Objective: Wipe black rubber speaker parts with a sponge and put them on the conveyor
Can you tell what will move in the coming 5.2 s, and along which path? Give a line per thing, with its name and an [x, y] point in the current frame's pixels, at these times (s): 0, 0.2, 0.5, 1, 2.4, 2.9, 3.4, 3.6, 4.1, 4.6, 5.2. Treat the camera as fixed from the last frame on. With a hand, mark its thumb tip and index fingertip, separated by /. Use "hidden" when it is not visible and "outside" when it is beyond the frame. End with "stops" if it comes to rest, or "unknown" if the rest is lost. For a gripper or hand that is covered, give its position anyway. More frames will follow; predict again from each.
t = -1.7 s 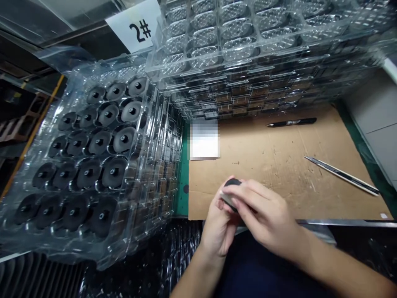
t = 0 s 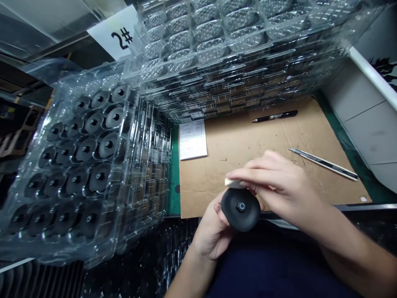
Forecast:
black oval rubber speaker part: [241, 208] [236, 210] [229, 196] [221, 191] [233, 205] [234, 210] [225, 213] [221, 205] [224, 199] [220, 195] [228, 209]
white wedge sponge: [234, 182] [213, 193] [247, 184] [224, 209] hidden [230, 193] [204, 197] [241, 172] [252, 177] [209, 208] [249, 179]
left hand: [242, 210]/[239, 194] [236, 203]/[235, 188] [211, 203]/[227, 178] [222, 202]/[217, 174] [215, 210]/[233, 183] [224, 209]/[240, 190] [218, 206]/[232, 180] [206, 215]/[220, 179] [213, 208]/[220, 177] [217, 204]/[216, 177] [208, 214]/[227, 184]
right hand: [243, 196]/[224, 196] [236, 193]/[217, 190] [250, 181]/[243, 178] [228, 203]/[211, 201] [246, 209]/[242, 211] [241, 200]/[222, 196] [233, 200]/[212, 197] [245, 176]/[234, 172] [252, 182]/[241, 171] [230, 220]/[208, 208] [250, 177]/[241, 172]

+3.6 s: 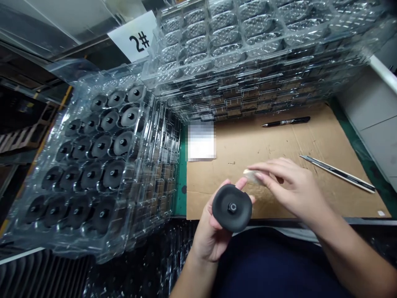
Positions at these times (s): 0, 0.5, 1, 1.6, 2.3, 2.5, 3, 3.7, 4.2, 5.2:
black oval rubber speaker part: [232, 208] [235, 202] [230, 198] [239, 213] [244, 207] [234, 216] [225, 218] [239, 199] [217, 149] [350, 2]
white wedge sponge: [252, 176] [264, 181] [222, 210] [260, 184] [238, 185] [214, 203] [243, 189] [240, 187] stops
left hand: [220, 218]/[231, 182] [226, 211]/[232, 180] [230, 207]/[228, 180] [222, 216]/[239, 188] [231, 210]/[248, 195] [220, 210]/[233, 200] [199, 218]/[229, 200] [249, 218]/[224, 179] [203, 154]/[205, 157] [240, 144]/[253, 133]
right hand: [258, 180]/[245, 176] [264, 187]/[253, 175] [245, 225]/[223, 210] [262, 182]/[252, 175] [248, 194]/[233, 190] [236, 199]/[220, 197] [248, 189]/[239, 184] [257, 208]/[245, 195] [241, 146]/[238, 153] [236, 147]/[232, 145]

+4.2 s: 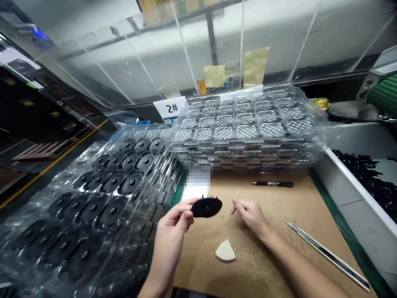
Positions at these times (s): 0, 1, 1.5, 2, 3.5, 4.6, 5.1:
black oval rubber speaker part: [207, 207] [301, 123] stops
white wedge sponge: [225, 251] [225, 251] [225, 251] [225, 251] [229, 253] [199, 282] [209, 248]
black oval rubber speaker part: hidden outside outside hidden [218, 258] [215, 263] [223, 291]
left hand: [192, 212]/[194, 214] [228, 204]/[240, 196] [215, 243]/[218, 232] [215, 246]/[220, 234] [186, 251]/[204, 242] [203, 264]/[205, 233] [211, 278]/[219, 243]
right hand: [231, 204]/[229, 209] [228, 202]/[226, 199] [235, 193]/[236, 186] outside [226, 262]/[227, 231] [200, 276]/[186, 258] [230, 272]/[214, 254]

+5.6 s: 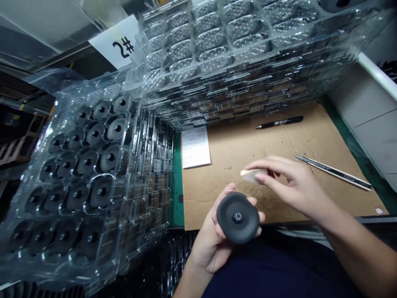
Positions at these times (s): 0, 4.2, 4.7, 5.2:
white wedge sponge: [253, 175] [257, 185] [219, 206] [262, 199]
black oval rubber speaker part: [238, 218] [223, 212] [223, 216] [224, 220]
left hand: [233, 224]/[235, 189] [204, 223]/[224, 188] unknown
right hand: [258, 181]/[245, 178] [258, 187]/[249, 181] [243, 205]/[223, 205] [265, 199]/[253, 196]

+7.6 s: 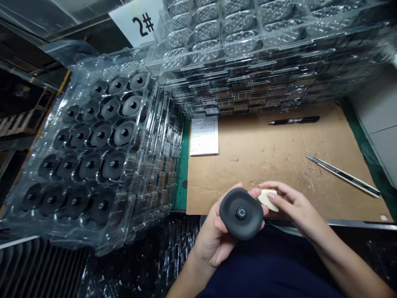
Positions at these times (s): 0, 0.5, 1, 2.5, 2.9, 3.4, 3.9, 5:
white wedge sponge: [268, 199] [260, 203] [238, 210] [251, 186] [269, 205] [250, 205] [228, 218] [222, 200]
black oval rubber speaker part: [241, 213] [247, 221] [254, 230] [247, 216] [246, 215] [248, 227] [240, 201] [235, 190]
right hand: [270, 192]/[262, 186] [267, 208]/[247, 200] [267, 212]/[245, 213] [265, 189]/[249, 183] [268, 200]/[257, 192] [257, 224]/[233, 222] [250, 218]/[227, 220] [247, 215]/[228, 204]

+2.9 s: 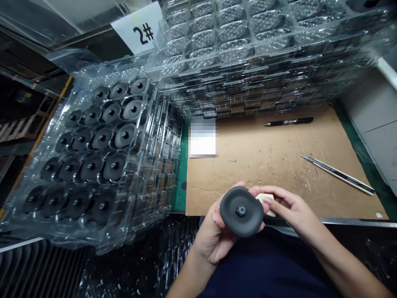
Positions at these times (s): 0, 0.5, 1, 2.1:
white wedge sponge: [265, 203] [243, 201] [223, 213] [217, 197]
black oval rubber speaker part: [241, 211] [243, 224] [236, 199] [231, 189]
left hand: [219, 215]/[241, 186] [246, 210]/[246, 190] [234, 200]/[241, 186] [235, 207]/[230, 179]
right hand: [264, 199]/[254, 191] [250, 218]/[227, 217] [243, 212]/[222, 215] [241, 211]/[223, 201]

